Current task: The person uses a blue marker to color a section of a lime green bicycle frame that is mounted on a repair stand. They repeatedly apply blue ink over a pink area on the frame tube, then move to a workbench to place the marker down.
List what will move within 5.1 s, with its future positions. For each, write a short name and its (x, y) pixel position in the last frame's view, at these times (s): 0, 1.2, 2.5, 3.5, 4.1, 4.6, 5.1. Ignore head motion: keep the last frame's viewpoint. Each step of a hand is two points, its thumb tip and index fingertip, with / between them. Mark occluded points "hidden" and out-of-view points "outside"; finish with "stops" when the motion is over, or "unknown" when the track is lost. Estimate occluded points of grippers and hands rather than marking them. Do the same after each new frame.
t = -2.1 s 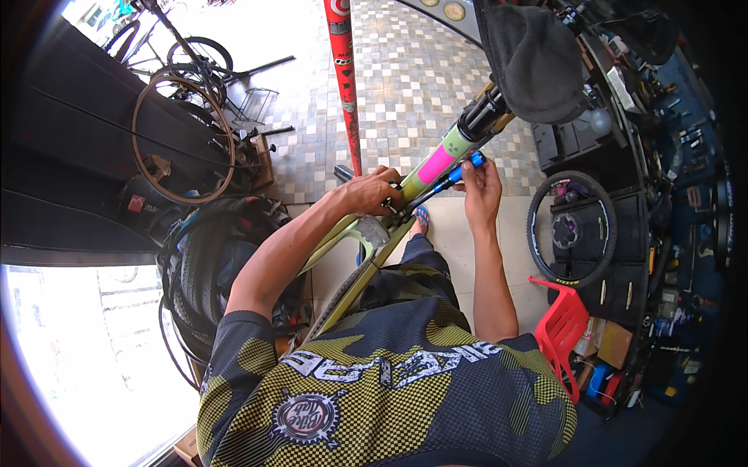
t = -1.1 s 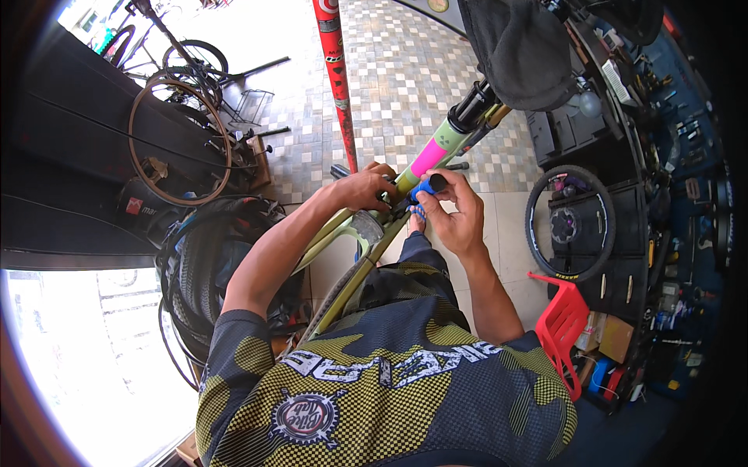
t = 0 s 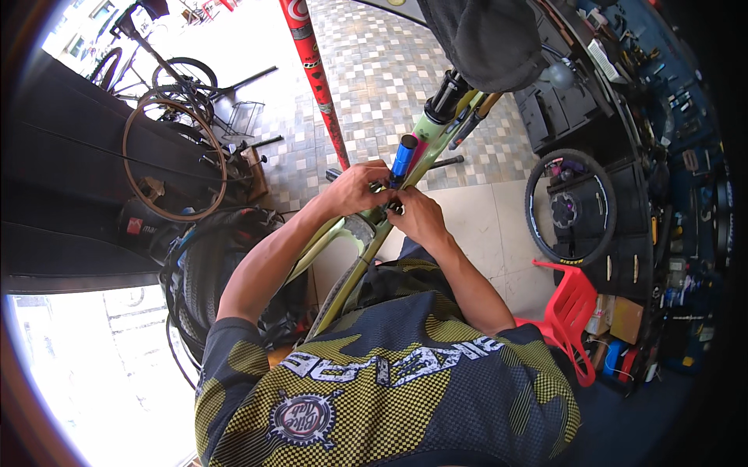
blue-handled torque wrench: (400, 169) (412, 181) (433, 168) (405, 208) (433, 169) (385, 242) (431, 173)
left hand: (389, 197)/(392, 185) (373, 211)/(382, 203) (375, 213)/(383, 206) (380, 213)/(390, 204) stops
right hand: (390, 214)/(397, 204) (398, 183)/(403, 168) (434, 156)/(436, 157) (397, 214)/(404, 199) (442, 151)/(440, 150) (380, 244)/(385, 224) (433, 166)/(436, 154)

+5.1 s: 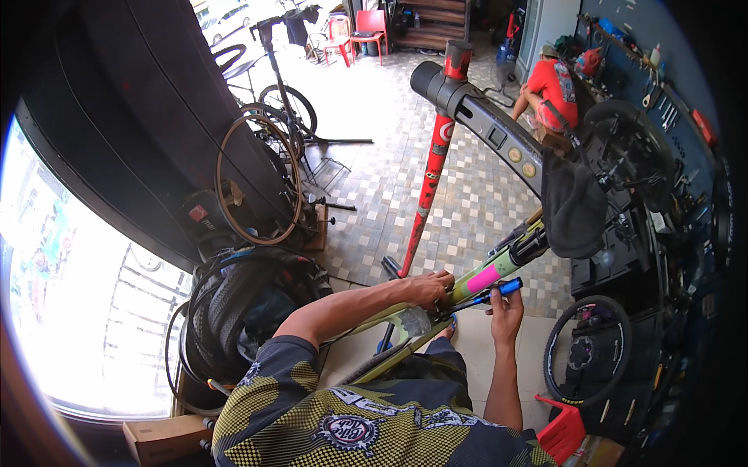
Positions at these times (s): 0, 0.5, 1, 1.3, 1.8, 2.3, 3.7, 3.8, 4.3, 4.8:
blue-handled torque wrench: (489, 295) (488, 294) (436, 339) (484, 298) (486, 294) (438, 336) (487, 295) (493, 290) (483, 304) (480, 301)
right hand: (492, 291)/(497, 281) (494, 288)/(499, 281) (430, 341)/(439, 326) (486, 295)/(492, 286) (491, 290)/(496, 283) (433, 338)/(440, 323) (496, 293)/(501, 281) (510, 279)/(511, 270) (478, 308)/(486, 296) (488, 300)/(494, 291)

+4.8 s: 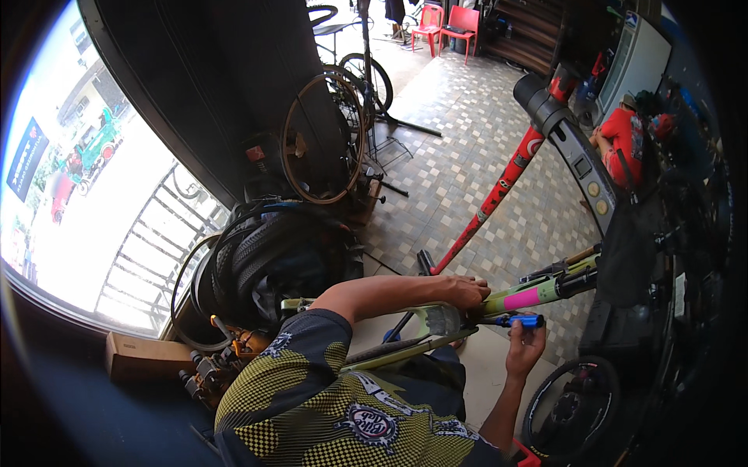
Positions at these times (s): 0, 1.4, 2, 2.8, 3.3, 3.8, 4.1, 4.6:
blue-handled torque wrench: (507, 320) (510, 324) (494, 326) (454, 345) (515, 318) (456, 341) (510, 322) (512, 313)
left hand: (460, 320)/(475, 311) (454, 320)/(462, 319) (447, 324)/(458, 320) (455, 313)/(464, 308) (457, 315)/(470, 309) (455, 315)/(468, 312) (451, 316)/(467, 312) (452, 318)/(459, 315)
right hand: (516, 321)/(523, 315) (527, 319)/(528, 313) (518, 322)/(514, 319) (448, 350)/(461, 333) (518, 316)/(525, 309) (450, 344)/(461, 330) (510, 320)/(519, 311) (533, 308)/(534, 302)

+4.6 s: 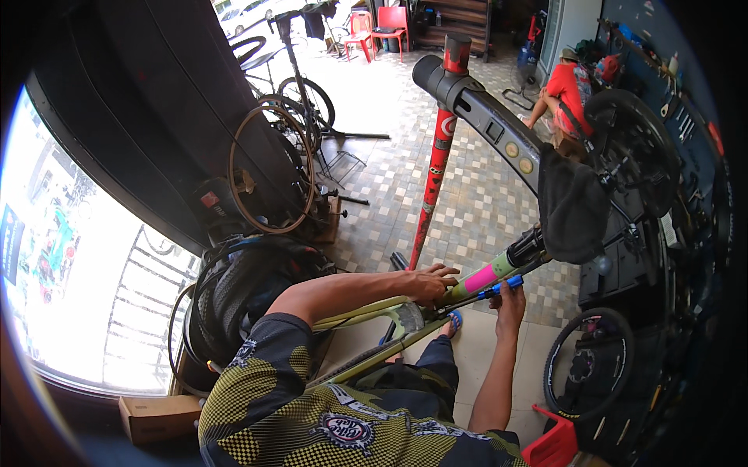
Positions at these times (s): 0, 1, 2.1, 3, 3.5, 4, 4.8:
blue-handled torque wrench: (485, 293) (460, 309) (450, 301) (469, 300) (462, 304) (462, 293) (464, 306)
right hand: (504, 282)/(505, 277) (450, 313)/(463, 297) (441, 304)/(450, 286) (464, 305)/(473, 286) (452, 309)/(460, 292) (451, 297)/(460, 279) (446, 310)/(455, 299)

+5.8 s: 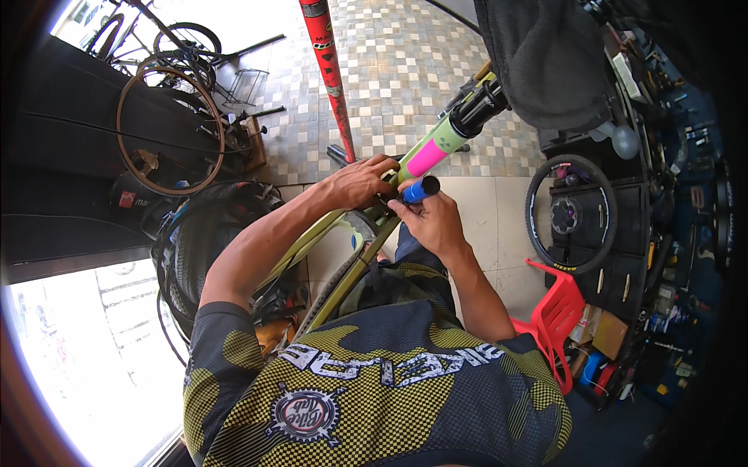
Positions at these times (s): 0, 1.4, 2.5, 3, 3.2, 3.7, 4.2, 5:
blue-handled torque wrench: (411, 194) (417, 196) (410, 171) (411, 171) (412, 169) (419, 171) (409, 206) (417, 187)
left hand: (381, 204)/(392, 195) (378, 204)/(389, 194) (412, 189)/(403, 172) (414, 189)/(408, 170) (414, 186)/(408, 169) (418, 190)/(415, 173) (374, 201)/(387, 192) (376, 203)/(383, 196)
right hand: (391, 206)/(403, 190) (401, 211)/(398, 195) (407, 215)/(408, 194) (386, 215)/(407, 196) (384, 207)/(406, 193) (399, 197)/(417, 174) (393, 211)/(408, 192) (400, 196)/(413, 176)

